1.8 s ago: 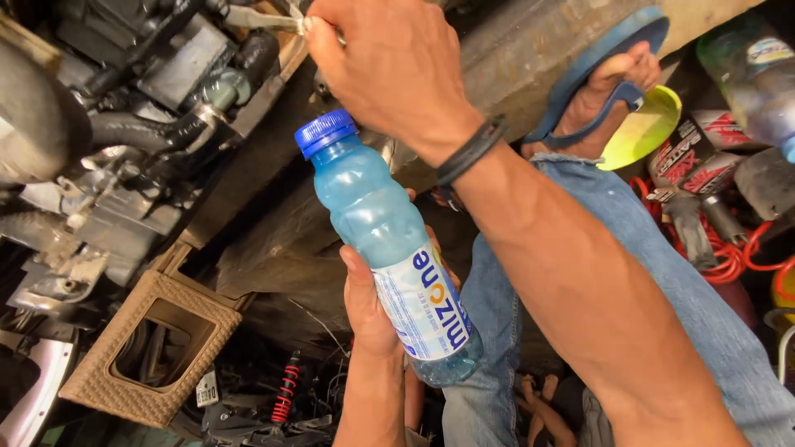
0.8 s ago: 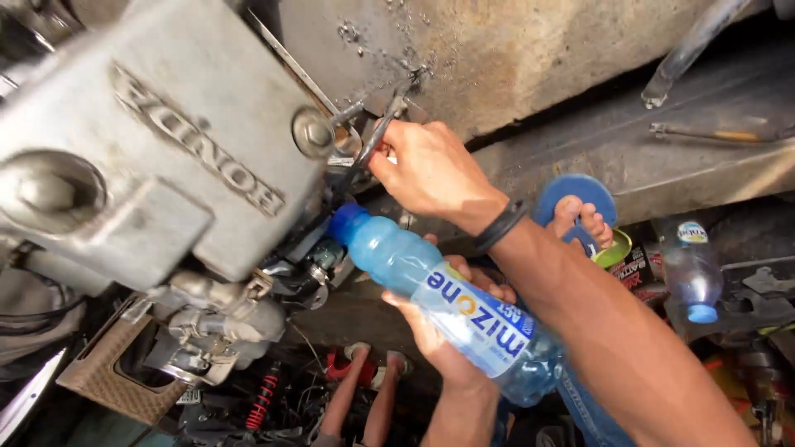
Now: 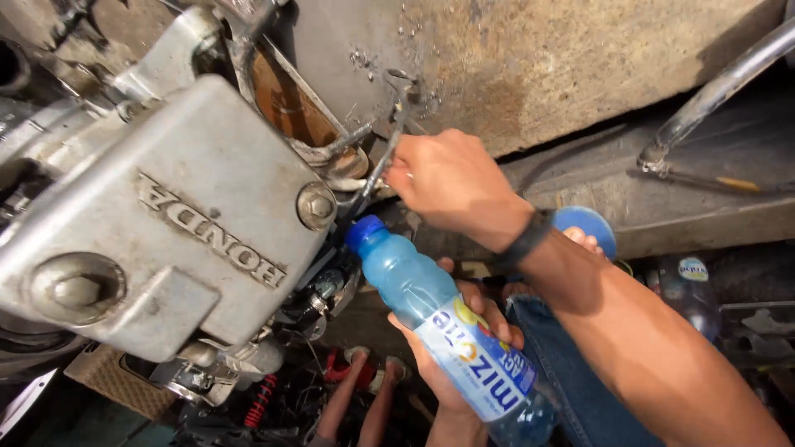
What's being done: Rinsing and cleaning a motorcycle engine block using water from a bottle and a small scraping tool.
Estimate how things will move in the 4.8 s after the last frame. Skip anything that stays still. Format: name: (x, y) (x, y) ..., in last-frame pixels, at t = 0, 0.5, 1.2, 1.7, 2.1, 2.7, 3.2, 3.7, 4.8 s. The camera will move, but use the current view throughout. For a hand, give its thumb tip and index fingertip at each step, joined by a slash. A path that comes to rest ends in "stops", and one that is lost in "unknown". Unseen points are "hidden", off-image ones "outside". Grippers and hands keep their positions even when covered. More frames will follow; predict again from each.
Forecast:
blue Mizone plastic bottle: (450, 338) (464, 309) (480, 338) (477, 331) (449, 317) (472, 332) (467, 343) (456, 349) (444, 374)
white toothbrush scrubbing tool: (373, 183) (365, 167) (380, 177) (363, 174) (350, 169) (333, 156) (353, 171) (363, 207) (352, 218)
left hand: (395, 315)/(449, 262) (408, 389)/(399, 363) (387, 402)/(384, 368) (387, 397)/(383, 362) (405, 384)/(394, 360) (413, 388)/(405, 360) (412, 398)/(401, 371) (432, 396)/(405, 371) (408, 361)/(437, 305)
right hand: (394, 165)/(411, 174) (387, 155)/(397, 159) (399, 162)/(419, 163) (389, 158)/(412, 162) (378, 154)/(397, 164) (372, 140)/(384, 151) (389, 163)/(408, 173) (382, 197)/(400, 218) (372, 212)/(390, 229)

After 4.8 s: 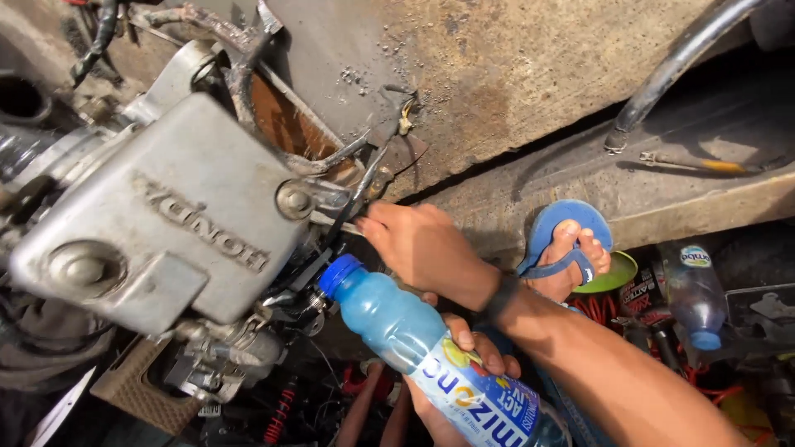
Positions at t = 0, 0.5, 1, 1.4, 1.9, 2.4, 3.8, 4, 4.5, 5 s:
blue Mizone plastic bottle: (440, 370) (445, 363) (433, 373) (430, 355) (448, 367) outside outside outside outside outside
white toothbrush scrubbing tool: (345, 226) (345, 201) (354, 225) (387, 218) (434, 207) (395, 297) (221, 329) (203, 314) (225, 244) (226, 288)
left hand: (404, 358)/(431, 304) (429, 419)/(405, 385) (404, 360)/(431, 312) (385, 343)/(428, 294) (465, 423)/(468, 336) outside outside outside outside outside
right hand: (364, 220)/(382, 235) (368, 204)/(387, 219) (376, 226)/(405, 246) (363, 212)/(382, 231) (469, 234)/(467, 231) (431, 338)/(420, 317) (205, 361)/(243, 359) (145, 308)/(163, 334) (154, 242)/(181, 223) (199, 278)/(198, 286)

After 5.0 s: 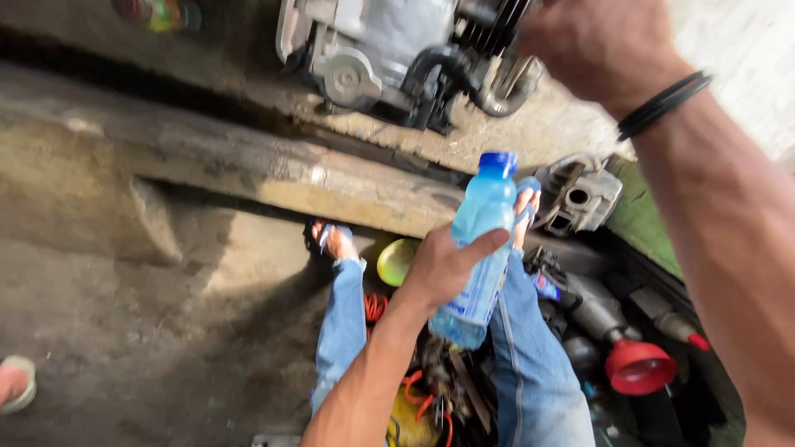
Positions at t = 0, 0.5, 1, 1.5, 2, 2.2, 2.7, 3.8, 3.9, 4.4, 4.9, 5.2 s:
blue Mizone plastic bottle: (477, 251) (493, 247) (486, 251) (487, 254) (483, 252) (492, 241) (494, 221) (472, 243) (470, 249) (459, 249) (472, 216) (470, 226)
white toothbrush scrubbing tool: (509, 65) (529, 32) (526, 80) (517, 106) (537, 161) (532, 152) (481, 131) (486, 110) (480, 118) (461, 129) (502, 91) (479, 100)
left hand: (505, 239)/(476, 261) (516, 231)/(500, 256) (508, 231)/(492, 259) (508, 234)/(505, 246) (504, 234)/(490, 257) (515, 225)/(497, 246) (510, 193)/(496, 218) (485, 225)/(475, 230) (478, 230)/(468, 236) (472, 229)/(455, 232) (489, 191)/(466, 199) (485, 204)/(465, 207)
right hand: (520, 45)/(544, 52) (524, 51)/(528, 57) (544, 49)/(566, 66) (532, 88)/(564, 122) (554, 198)/(553, 182) (544, 191)/(541, 174) (502, 142)/(489, 147) (503, 107)/(504, 128) (499, 106)/(499, 131) (479, 142)/(471, 150) (519, 110)/(508, 118) (489, 117)/(463, 135)

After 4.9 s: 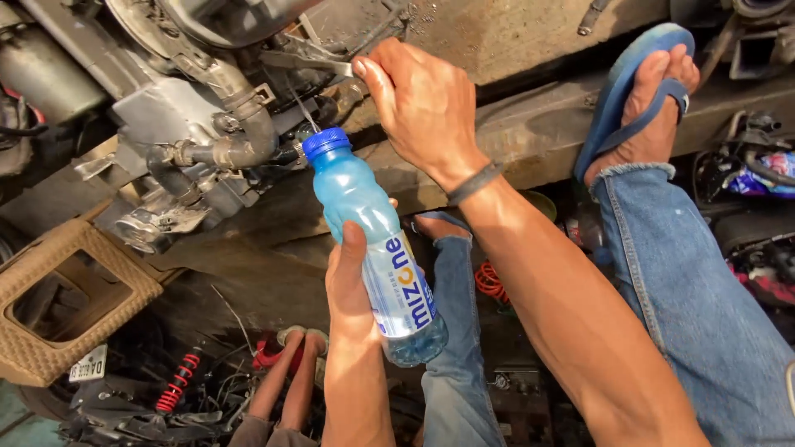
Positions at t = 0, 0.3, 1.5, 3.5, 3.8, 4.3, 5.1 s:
blue Mizone plastic bottle: (375, 248) (385, 258) (392, 262) (393, 251) (398, 260) (383, 328) (312, 385)
white toothbrush scrubbing tool: (325, 66) (350, 71) (346, 61) (372, 105) (391, 111) (420, 163) (539, 185)
left hand: (350, 228)/(396, 208) (362, 241)/(403, 217) (371, 232)/(413, 232) (385, 238)/(404, 236) (397, 251)/(416, 248) (395, 355)/(377, 305) (331, 387)/(300, 367)
right hand: (371, 61)/(383, 72) (373, 82)/(375, 116) (382, 79)/(380, 107) (406, 101)/(412, 99) (414, 122)/(429, 130) (415, 189)/(408, 197) (537, 230)/(527, 228)

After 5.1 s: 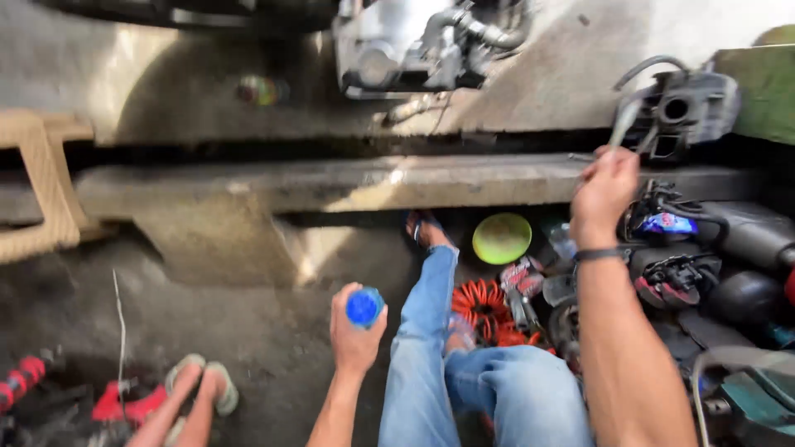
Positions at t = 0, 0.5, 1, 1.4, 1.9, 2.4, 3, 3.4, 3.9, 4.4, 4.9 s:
blue Mizone plastic bottle: (363, 310) (335, 338) outside outside outside hidden outside outside outside outside outside
white toothbrush scrubbing tool: (620, 132) (569, 241) (573, 414) (588, 402) outside outside outside (524, 426) outside outside outside
left hand: (383, 314)/(355, 290) (360, 341)/(332, 314) outside outside unknown
right hand: (608, 164)/(601, 164) (550, 257)/(546, 254) (548, 417)/(545, 407) (555, 429)/(550, 407) outside outside outside outside/(502, 435) outside outside outside

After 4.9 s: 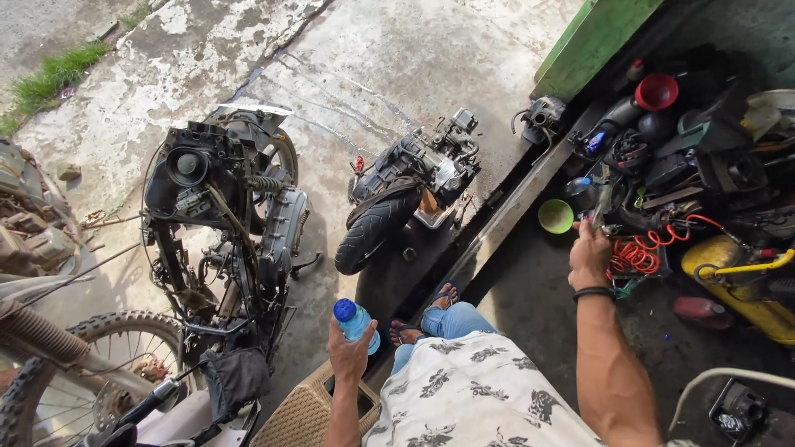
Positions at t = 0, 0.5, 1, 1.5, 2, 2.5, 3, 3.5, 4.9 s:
blue Mizone plastic bottle: (355, 325) (367, 292) (402, 243) (366, 210) (376, 190) (428, 188) (461, 204) (460, 203) (484, 159)
white toothbrush scrubbing tool: (596, 211) (574, 199) (567, 198) (461, 187) (411, 178) (364, 170) (321, 248) (321, 243) (434, 179)
left hand: (375, 322)/(347, 309) (384, 284)/(363, 278) (418, 235)/(400, 231) (378, 205)/(368, 204) (354, 166)/(364, 164) (366, 165)/(373, 173) (321, 241)/(332, 248) (321, 236)/(331, 244) (432, 183)/(429, 195)
right hand: (596, 220)/(579, 224) (562, 210)/(553, 215) (564, 221)/(560, 217) (458, 209)/(457, 203) (367, 199)/(377, 182) (420, 185)/(428, 190) (455, 194)/(474, 198) (454, 192)/(473, 191) (483, 155)/(484, 161)

